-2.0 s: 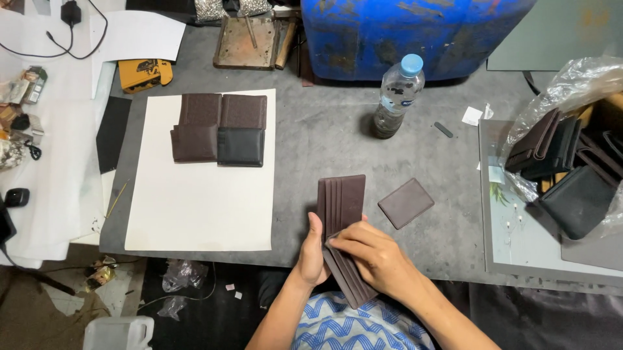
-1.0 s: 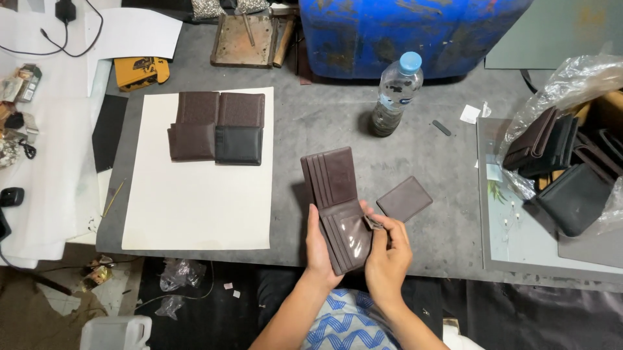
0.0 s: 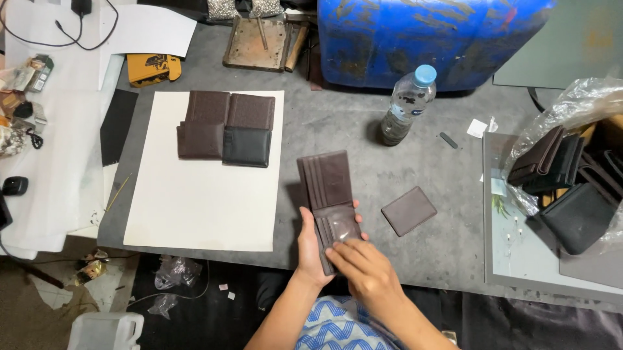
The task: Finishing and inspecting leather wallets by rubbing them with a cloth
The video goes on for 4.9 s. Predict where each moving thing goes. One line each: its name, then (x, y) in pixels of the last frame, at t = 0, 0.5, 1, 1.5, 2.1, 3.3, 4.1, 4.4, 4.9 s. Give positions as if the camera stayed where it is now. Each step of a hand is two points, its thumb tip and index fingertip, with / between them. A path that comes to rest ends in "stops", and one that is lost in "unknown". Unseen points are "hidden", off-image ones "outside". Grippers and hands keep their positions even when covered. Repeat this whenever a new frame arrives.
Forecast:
brown leather bifold wallet: (330, 206) (344, 218) (316, 208) (313, 200) (321, 202) (359, 220) (334, 230) (340, 228) (342, 225)
small stained beige cloth: (338, 228) (342, 228) (346, 261) (366, 237) (337, 247) hidden (387, 211) (363, 211) (359, 224)
left hand: (301, 205)/(356, 205) (314, 208)/(368, 210) (285, 208)/(331, 191) (285, 205)/(334, 189) (288, 209)/(339, 201) (295, 212)/(257, 186) (354, 221)/(337, 191) (350, 215)/(340, 194) (349, 211)/(340, 193)
right hand: (342, 263)/(330, 250) (356, 233)/(344, 227) (364, 270)/(346, 264) (380, 237)/(369, 229) (339, 263)/(333, 253) (402, 247)/(404, 255) (386, 219)/(385, 204) (372, 219)/(365, 209) (357, 231)/(349, 223)

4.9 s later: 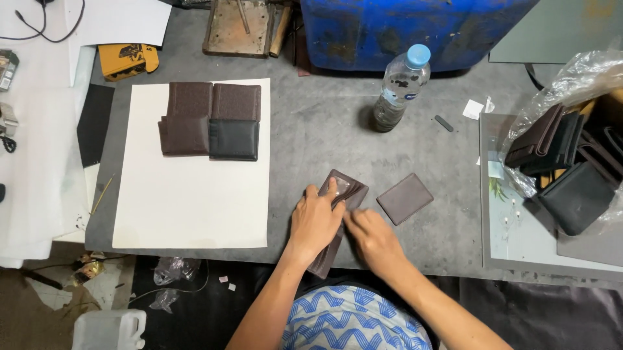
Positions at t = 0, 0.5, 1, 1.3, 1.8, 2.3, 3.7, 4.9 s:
brown leather bifold wallet: (336, 219) (331, 223) (330, 223) (338, 227) (336, 232) (330, 220) (302, 205) (342, 251)
small stained beige cloth: (353, 217) (349, 233) (344, 251) hidden hidden hidden (353, 259) (346, 218)
left hand: (343, 205)/(333, 186) (331, 200)/(324, 177) (328, 203)/(311, 175) (339, 211)/(327, 183) (337, 216)/(327, 192) (323, 200)/(312, 173) (309, 186)/(269, 158) (325, 210)/(334, 200)
right hand: (351, 225)/(343, 217) (353, 237)/(339, 224) (360, 252)/(347, 243) (348, 241)/(339, 236) (341, 242)/(339, 239) (343, 260)/(328, 256) (365, 262)/(349, 251) (352, 229)/(339, 227)

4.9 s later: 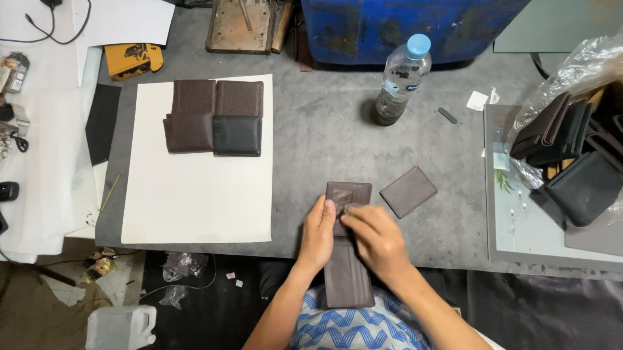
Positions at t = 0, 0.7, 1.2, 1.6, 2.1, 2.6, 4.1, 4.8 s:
brown leather bifold wallet: (347, 243) (322, 216) (370, 202) (340, 217) (330, 207) (328, 214) (339, 226) (323, 202)
flat brown leather card holder: (408, 192) (408, 192) (408, 192) (408, 192) (408, 192) (408, 192) (408, 192) (394, 205)
left hand: (328, 203)/(338, 193) (273, 194)/(278, 177) (348, 218)/(334, 180) (314, 199)/(327, 175) (292, 198)/(325, 177) (300, 204)/(336, 176) (326, 196)/(329, 192) (344, 187)/(364, 184)
right hand: (355, 221)/(343, 218) (381, 229)/(357, 240) (375, 223)/(368, 216) (392, 213)/(372, 213) (334, 258)/(322, 239) (324, 249)/(334, 191) (444, 189)/(434, 195) (392, 229)/(401, 232)

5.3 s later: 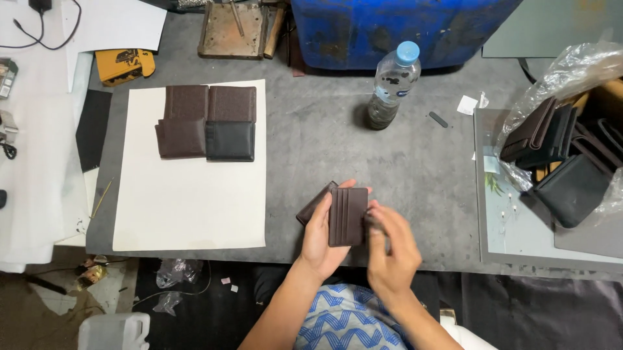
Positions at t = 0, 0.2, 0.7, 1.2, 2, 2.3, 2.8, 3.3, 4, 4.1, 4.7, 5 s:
flat brown leather card holder: (348, 216) (340, 212) (338, 227) (335, 221) (325, 228) (343, 226) (344, 222) (339, 221) (336, 220) (341, 214) (345, 213) (360, 218)
small stained beige cloth: (371, 222) hidden hidden hidden hidden (365, 214) (364, 209) (354, 215) (339, 226) (336, 228) hidden hidden
left hand: (329, 193)/(355, 182) (320, 196)/(337, 175) (330, 206)/(349, 187) (311, 204)/(350, 191) (276, 196)/(308, 185) (320, 210)/(335, 184) (319, 206)/(350, 188) (313, 209)/(347, 192) (315, 211)/(344, 186) (310, 212)/(342, 186) (306, 204)/(347, 186) (308, 205)/(360, 187)
right hand: (378, 227)/(372, 212) (330, 277)/(336, 227) (325, 258)/(342, 197) (324, 248)/(335, 190) (352, 244)/(350, 233) (363, 210)/(360, 195) (366, 208)/(365, 202) (369, 231)/(358, 215) (359, 224)/(352, 207) (339, 251)/(329, 234) (336, 281)/(324, 233) (339, 273)/(325, 230)

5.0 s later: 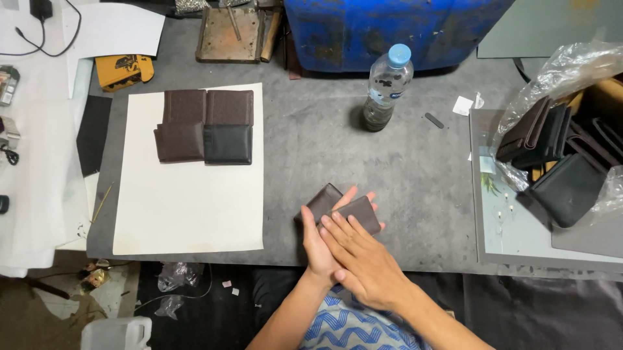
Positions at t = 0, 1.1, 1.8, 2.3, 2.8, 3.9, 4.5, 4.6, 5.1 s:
brown leather bifold wallet: (323, 201) hidden (325, 204) (327, 202) (337, 213) (349, 218) (345, 215) (345, 216) (351, 218)
flat brown leather card holder: (355, 218) (331, 205) (384, 221) (369, 222) (388, 219) (372, 216) (359, 208) (356, 207) hidden
left hand: (303, 206)/(355, 187) (292, 191)/(331, 172) (334, 219)/(316, 192) (339, 230)/(319, 183) (345, 238)/(341, 192) (378, 238)/(353, 190) (362, 226)/(334, 187) (365, 233)/(332, 188) (373, 241)/(339, 190)
right hand: (334, 273)/(320, 231) (346, 255)/(335, 242) (403, 220)/(399, 210) (395, 236)/(389, 220) (401, 224)/(418, 202) (370, 243)/(392, 197) (365, 239)/(370, 209) (363, 238)/(364, 207) (384, 232)/(358, 209)

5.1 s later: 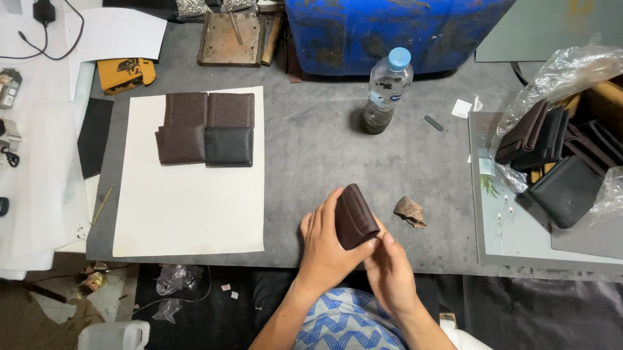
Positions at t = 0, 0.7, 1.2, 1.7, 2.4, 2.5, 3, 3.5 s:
brown leather bifold wallet: (355, 217) (330, 235) (342, 240) (355, 203) (348, 234) (343, 235) (325, 215) (321, 214)
flat brown leather card holder: hidden hidden hidden hidden (328, 236) (330, 236) (307, 226) (304, 225)
left hand: (374, 242)/(340, 191) (311, 228)/(353, 213) (321, 227)/(356, 219) (359, 219)/(337, 181) (321, 208)/(348, 198) (319, 210)/(345, 201) (286, 209)/(315, 191) (284, 212)/(310, 195)
right hand: (385, 234)/(359, 210) (322, 247)/(348, 184) (365, 211)/(364, 182) (361, 218)/(358, 208) (359, 221)/(377, 196) (351, 218)/(361, 188) (319, 244)/(354, 190) (308, 243)/(354, 187)

